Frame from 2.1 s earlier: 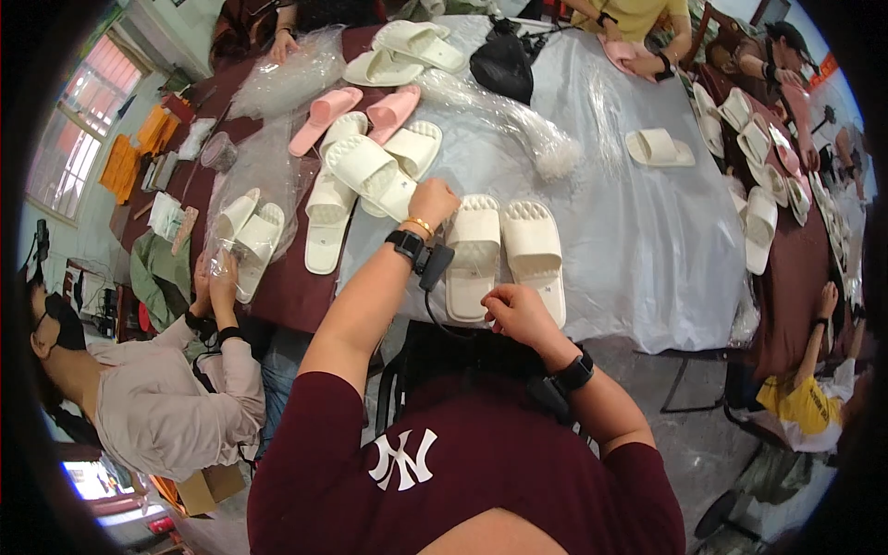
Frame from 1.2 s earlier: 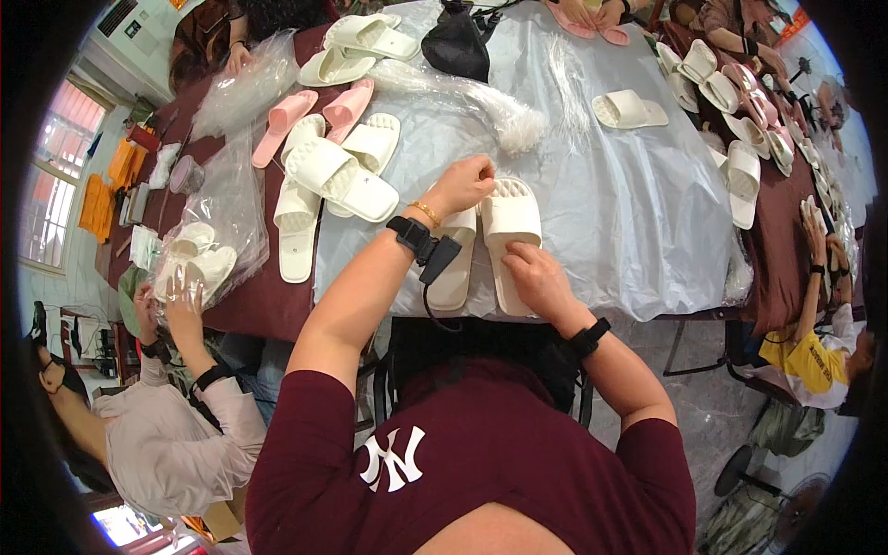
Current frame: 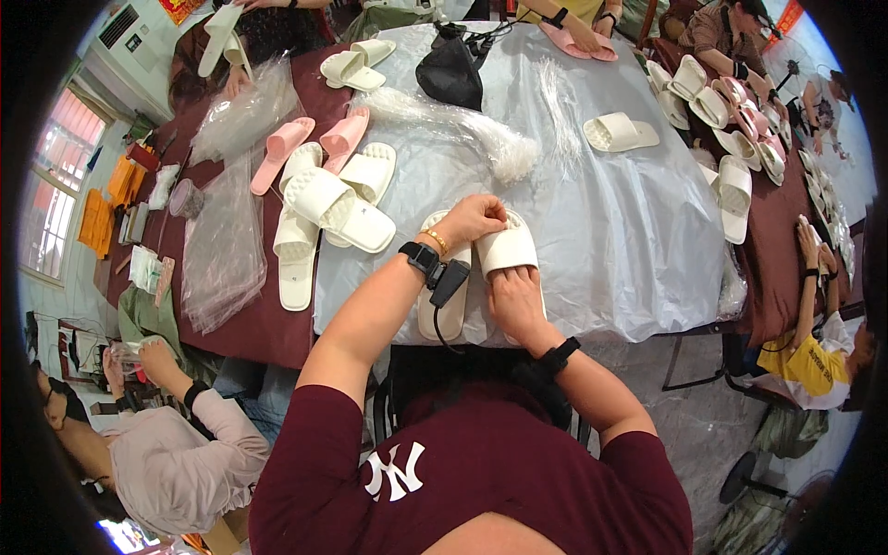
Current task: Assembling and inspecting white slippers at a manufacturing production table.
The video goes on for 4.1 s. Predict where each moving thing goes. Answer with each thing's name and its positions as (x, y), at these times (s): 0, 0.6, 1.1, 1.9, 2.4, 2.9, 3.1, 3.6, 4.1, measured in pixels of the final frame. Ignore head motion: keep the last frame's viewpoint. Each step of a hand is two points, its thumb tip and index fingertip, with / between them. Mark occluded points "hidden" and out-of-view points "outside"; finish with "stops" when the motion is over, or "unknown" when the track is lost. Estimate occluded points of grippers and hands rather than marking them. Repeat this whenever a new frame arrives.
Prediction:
white slipper: (509, 264) (510, 274) (505, 282) stops
left hand: (504, 226)/(503, 223) (496, 214)/(495, 210) (490, 219)/(494, 216) (485, 213)/(486, 211) (485, 222)/(483, 220) (488, 223)/(487, 221) (493, 222)/(493, 221) (490, 225)/(489, 219) (492, 233)/(490, 227)
right hand: (492, 291)/(494, 273) (527, 223)/(524, 214) (509, 210)/(503, 210) (504, 212)/(501, 211) (500, 220)/(501, 220) (497, 223)/(499, 224) stops

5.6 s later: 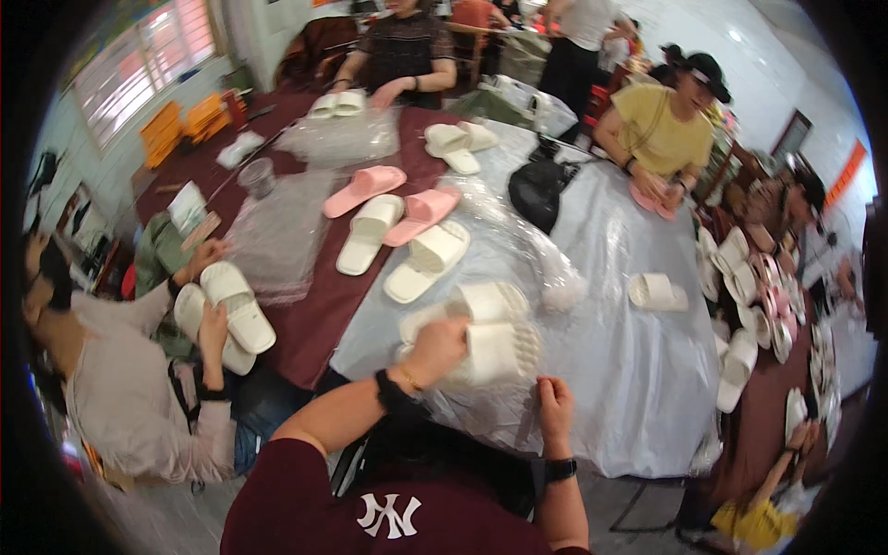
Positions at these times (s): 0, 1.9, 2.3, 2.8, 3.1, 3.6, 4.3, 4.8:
white slipper: (465, 308) (373, 202) stops
white slipper: (475, 355) (393, 249) stops
white slipper: (721, 354) (765, 353) (767, 344) (503, 360) (503, 363) (484, 368) stops
white slipper: (737, 369) (804, 354) (815, 342) (563, 347) (553, 334) (531, 382) stops
right hand: (546, 380)/(539, 381) (780, 398)/(778, 393) (789, 414)/(787, 403) (609, 403)/(595, 392) (582, 380)/(574, 375) (551, 423)/(547, 421) (569, 304)/(570, 306) (576, 350)/(570, 361)

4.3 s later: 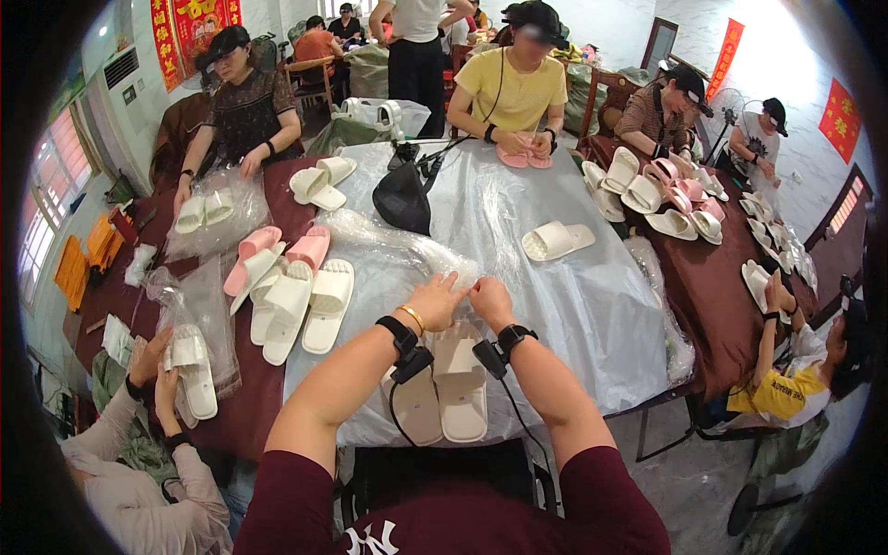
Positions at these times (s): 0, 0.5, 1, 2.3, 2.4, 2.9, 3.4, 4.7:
thin clear plastic tie: (470, 287) hidden hidden (481, 400) (479, 401) (464, 435) (455, 452) (429, 333)
left hand: (450, 324)/(466, 288) (453, 323)/(466, 290) (458, 317)/(471, 289) (473, 406)/(474, 396) (463, 410)/(465, 400) (431, 448)/(433, 441) (432, 456)/(431, 451) (376, 341)/(372, 354)
right hand: (472, 289)/(476, 291) (496, 328)/(496, 341) (635, 414)/(635, 423) (487, 405)/(486, 396) (490, 405)/(490, 402) (486, 428)/(485, 424) (474, 448)/(476, 449) (484, 330)/(481, 327)

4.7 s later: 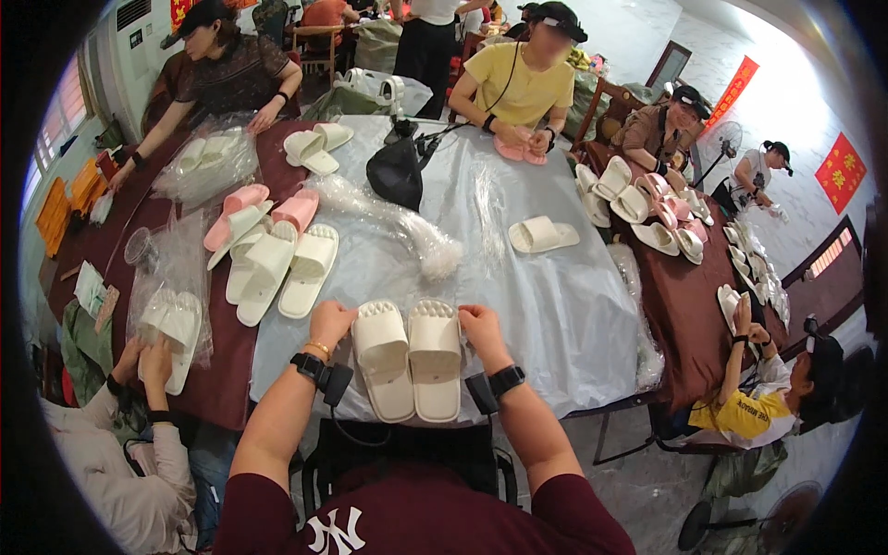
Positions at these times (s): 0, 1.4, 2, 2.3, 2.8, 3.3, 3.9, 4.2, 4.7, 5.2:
thin clear plastic tie: (407, 314) (415, 308) (412, 312) (412, 310) (423, 301) stops
left hand: (353, 315)/(347, 329) (410, 309)/(410, 306) (405, 316)/(406, 313) (404, 313)/(403, 311) (413, 306)/(412, 305) (408, 309)/(409, 308) (411, 318)/(412, 314) (405, 309)/(407, 309) stops
right hand: (461, 317)/(458, 314) (426, 315)/(420, 303) (416, 316)/(413, 311) (419, 309)/(416, 306) (428, 304)/(426, 301) (427, 304)/(422, 302) (415, 317)/(411, 303) (421, 311)/(420, 307) stops

